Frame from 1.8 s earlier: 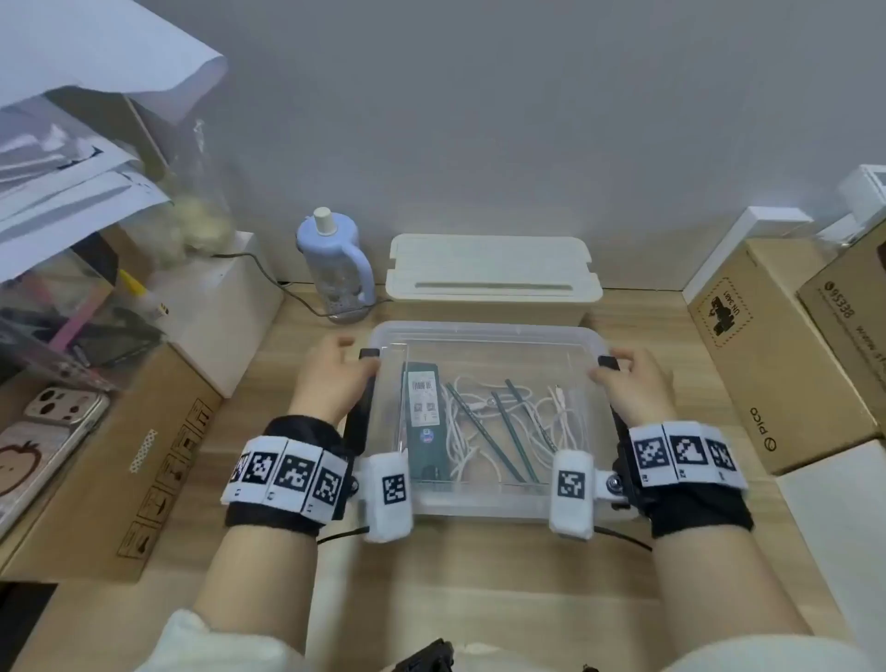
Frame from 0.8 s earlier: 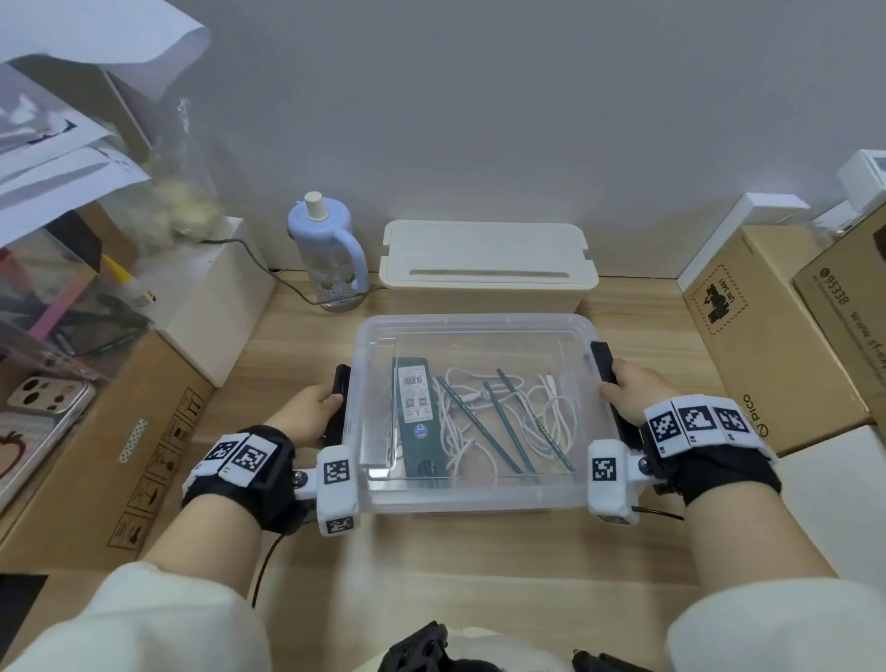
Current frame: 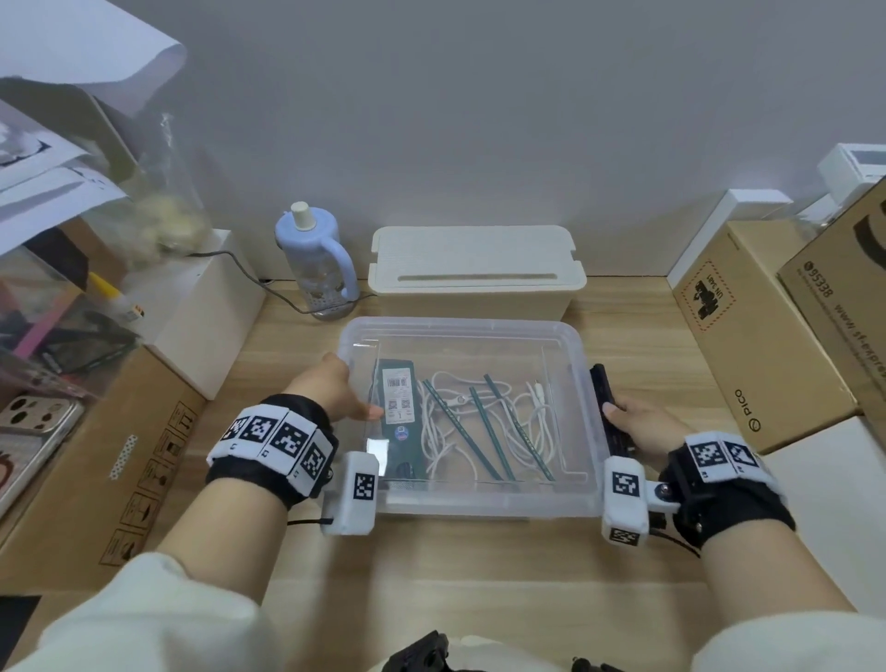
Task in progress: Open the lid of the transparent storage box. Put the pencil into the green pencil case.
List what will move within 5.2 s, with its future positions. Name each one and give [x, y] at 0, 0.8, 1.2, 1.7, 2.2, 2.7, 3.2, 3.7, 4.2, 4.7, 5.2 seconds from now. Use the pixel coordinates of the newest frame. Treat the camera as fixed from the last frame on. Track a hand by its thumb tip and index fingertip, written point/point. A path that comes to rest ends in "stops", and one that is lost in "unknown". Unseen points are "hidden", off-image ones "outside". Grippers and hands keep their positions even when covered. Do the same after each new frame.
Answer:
transparent box lid: [471, 414] [463, 386] [522, 343] [690, 343] [664, 458] [649, 446] stops
green pencil case: [400, 418] [400, 418] [400, 418] [400, 418] [400, 418] [400, 418] [400, 418] [399, 412] [375, 366] [380, 358] [388, 362]
green pencil: [461, 430] [461, 430] [461, 430] [461, 430] [461, 430] [461, 430] [461, 430] [443, 417] [423, 347] [472, 383] [439, 340]
left hand: [380, 414]/[342, 376] [360, 351]/[360, 323] [378, 311]/[397, 284] [465, 376]/[475, 354] [342, 404]/[330, 357] [338, 427]/[341, 378] [431, 399]/[417, 398] [427, 415]/[422, 417] [377, 368]/[314, 326] [394, 357]/[363, 333] [388, 357]/[393, 351]
right hand: [599, 408]/[587, 403] [538, 398]/[546, 358] [561, 441]/[538, 325] [787, 374]/[778, 340] [715, 474]/[739, 463] [548, 339]/[541, 320] [454, 429]/[463, 435] [452, 442]/[451, 448] [492, 379]/[484, 367] [492, 387]/[492, 377] [490, 378]/[496, 339]

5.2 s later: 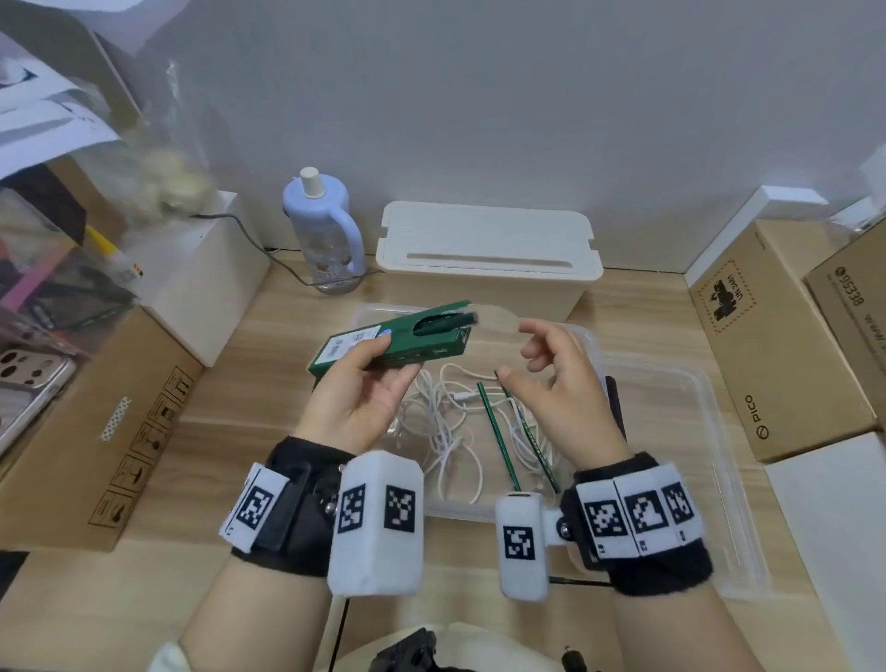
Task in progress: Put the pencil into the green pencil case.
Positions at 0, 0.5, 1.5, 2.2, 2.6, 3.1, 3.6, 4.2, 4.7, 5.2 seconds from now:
green pencil case: [393, 341] [373, 330] [394, 331] [379, 336] [360, 329] [392, 326] [366, 323] [353, 327] [359, 332] [382, 333]
green pencil: [450, 321] [430, 319] hidden hidden hidden hidden hidden hidden hidden hidden
green pencil: [500, 436] [493, 421] [526, 335] [549, 296] [544, 305] [461, 342] hidden hidden hidden hidden
green pencil: [533, 441] [533, 441] [533, 441] [533, 441] [533, 441] [533, 441] [523, 412] [528, 367] [492, 302] [441, 356]
left hand: [392, 337]/[397, 330] [388, 340]/[368, 319] [407, 334]/[390, 310] [392, 338]/[368, 315] [373, 330]/[351, 308] [406, 330]/[382, 303] [378, 333]/[362, 315] [366, 337]/[352, 319] [372, 336]/[357, 317] [396, 337]/[378, 307]
right hand: [497, 366]/[507, 325] [463, 421]/[489, 425] [533, 286]/[515, 258] [633, 262]/[649, 249] [607, 266]/[617, 260] [450, 353]/[462, 344] [492, 394]/[504, 402] [529, 359]/[523, 352] [543, 279]/[560, 251] [440, 372]/[469, 378]

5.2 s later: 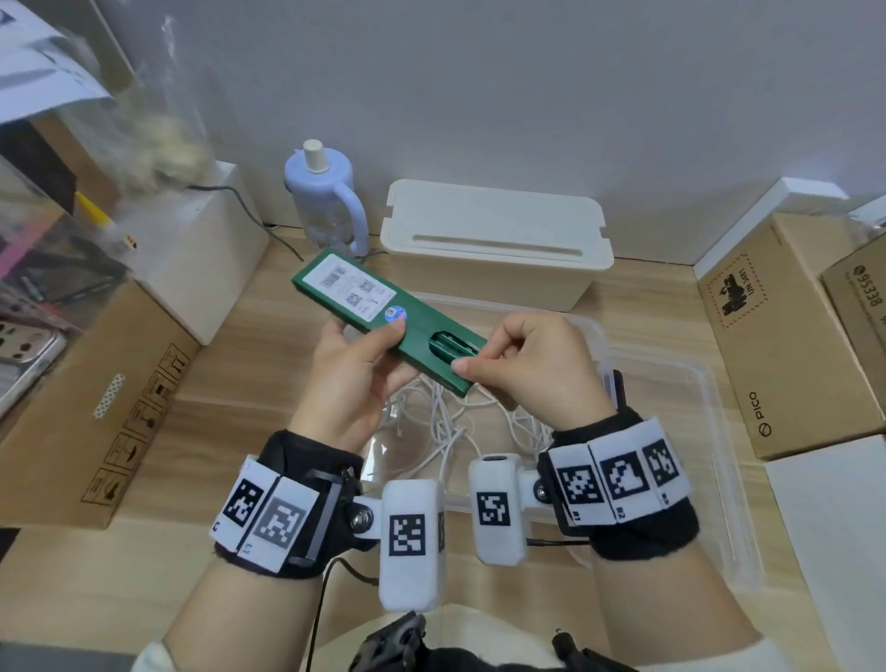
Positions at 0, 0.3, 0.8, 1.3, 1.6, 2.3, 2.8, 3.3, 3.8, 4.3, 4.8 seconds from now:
transparent storage box: [471, 407] [471, 407] [471, 407] [471, 407] [471, 407] [471, 407] [471, 407] [471, 407] [471, 407] [471, 407] [465, 435]
green pencil case: [392, 320] [357, 319] [340, 327] [336, 328] [328, 333] [362, 324] [370, 327] [422, 342] [404, 337] [477, 357] [561, 341]
green pencil: [476, 500] [476, 500] [476, 500] [468, 530] [467, 473] [491, 352] [464, 350] hidden hidden hidden hidden
left hand: [402, 322]/[383, 290] [368, 321]/[353, 299] [358, 338]/[334, 323] [351, 342]/[330, 322] [348, 344]/[332, 326] [378, 325]/[365, 305] [376, 320]/[375, 303] [419, 338]/[429, 314] [396, 325]/[408, 310] [399, 353]/[397, 320] [327, 388]/[322, 339]
right hand: [447, 360]/[477, 368] [479, 340]/[492, 380] [471, 468]/[480, 486] [468, 519]/[474, 519] [455, 476]/[462, 483] [517, 352]/[508, 348] [488, 361]/[497, 344] [447, 392]/[458, 337] [495, 393]/[471, 333] [504, 379]/[498, 355] [573, 366]/[573, 347]

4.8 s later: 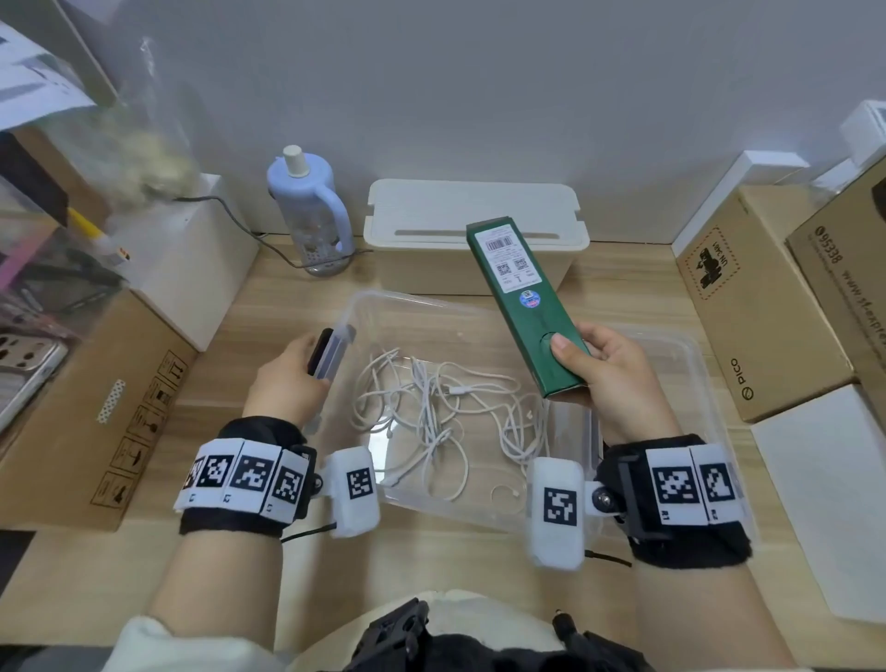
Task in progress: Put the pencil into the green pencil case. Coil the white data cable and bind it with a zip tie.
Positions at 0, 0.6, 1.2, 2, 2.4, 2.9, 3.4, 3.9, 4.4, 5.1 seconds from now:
transparent storage box: [454, 413] [466, 383] stops
green pencil case: [527, 305] [659, 355] [622, 354] stops
white data cable: [440, 412] [440, 412] [440, 412] [454, 355] [480, 215] [432, 173] [399, 317] [466, 310] [425, 285] [400, 311]
left hand: [320, 378]/[312, 333] [332, 377]/[334, 348] [396, 333]/[394, 297] [425, 332]/[425, 276] [485, 233]/[492, 274] [322, 143]/[417, 146] [383, 182]/[396, 139] [515, 329]/[532, 298] [438, 249]/[421, 190] [420, 267]/[405, 192]
right hand: [549, 336]/[548, 319] [667, 388]/[666, 381] [624, 332]/[623, 304] [469, 309]/[450, 301] [529, 207]/[533, 200] [494, 260]/[469, 262] [468, 337]/[471, 360] [470, 294]/[487, 280] [449, 319]/[447, 338] [481, 344]/[496, 353]

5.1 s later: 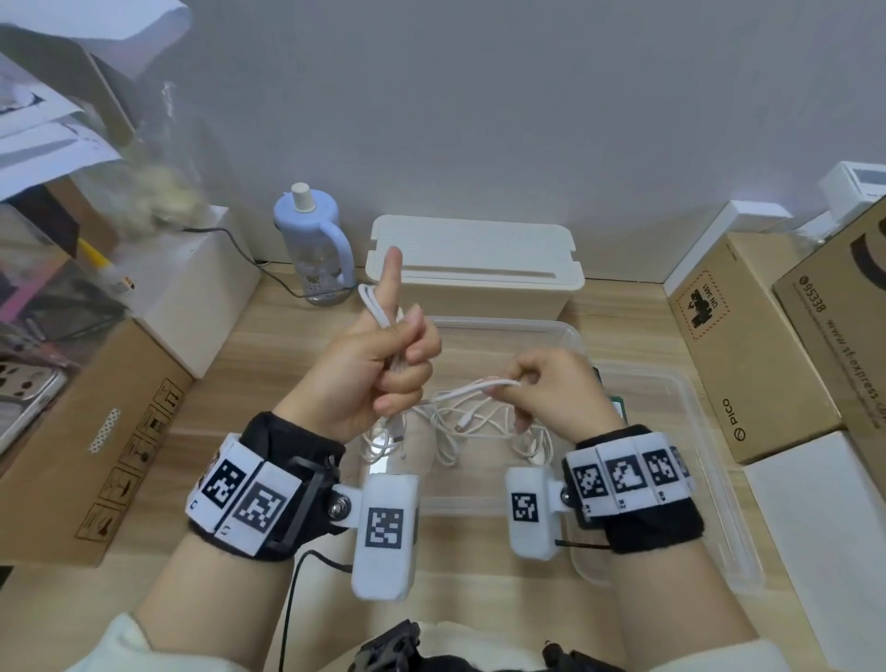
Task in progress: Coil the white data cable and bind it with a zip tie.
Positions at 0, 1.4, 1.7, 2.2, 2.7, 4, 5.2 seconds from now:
white data cable: [401, 353] [438, 371] [448, 376] [391, 339] [374, 355] [454, 389] [447, 394]
left hand: [422, 313]/[410, 240] [453, 323]/[506, 335] [498, 389]/[518, 427] [422, 303]/[440, 264] [372, 296]/[418, 288] [507, 420]/[504, 448] [498, 423]/[478, 424]
right hand: [479, 385]/[494, 394] [481, 309]/[460, 309] [457, 328]/[442, 330] [478, 337]/[462, 328] [478, 342]/[460, 332] [464, 365]/[471, 356] [464, 404]/[470, 393]

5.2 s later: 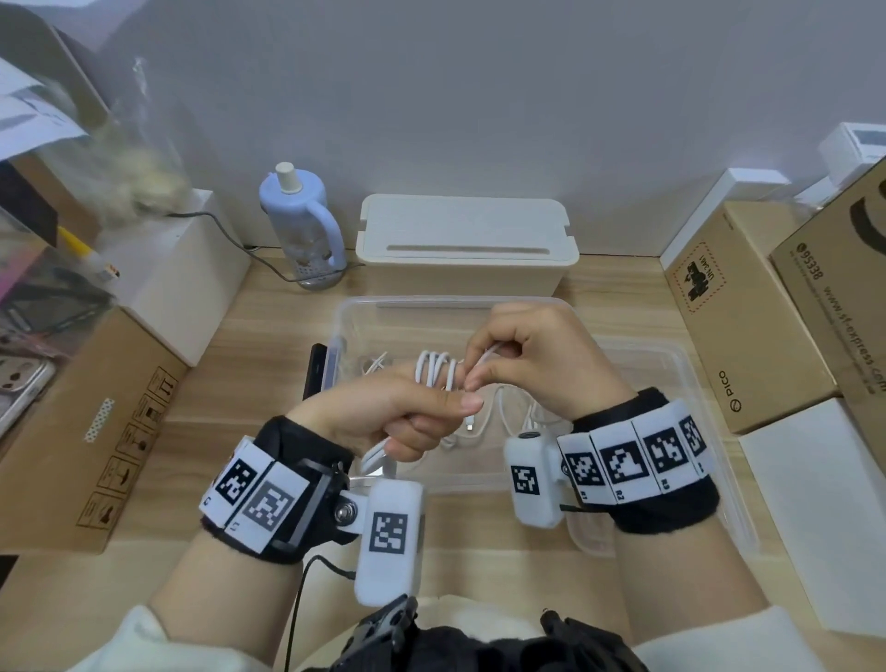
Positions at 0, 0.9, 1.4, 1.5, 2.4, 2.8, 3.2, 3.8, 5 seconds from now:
white data cable: [438, 371] [378, 306] [436, 356] [443, 371] [371, 305] [434, 372] [441, 359] [384, 311] [407, 341]
left hand: [488, 399]/[469, 400] [411, 274]/[364, 211] [486, 367]/[491, 373] [503, 405]/[496, 408] [393, 273]/[374, 214] [462, 342]/[506, 335] [471, 352]/[525, 351] [402, 275]/[449, 282] [452, 324]/[460, 322]
right hand: [455, 382]/[461, 370] [412, 393]/[403, 418] [468, 378]/[478, 369] [466, 378]/[483, 359] [427, 401]/[442, 439] [478, 381]/[487, 367] [487, 327]/[473, 308] [411, 409]/[425, 451] [438, 379]/[452, 408]

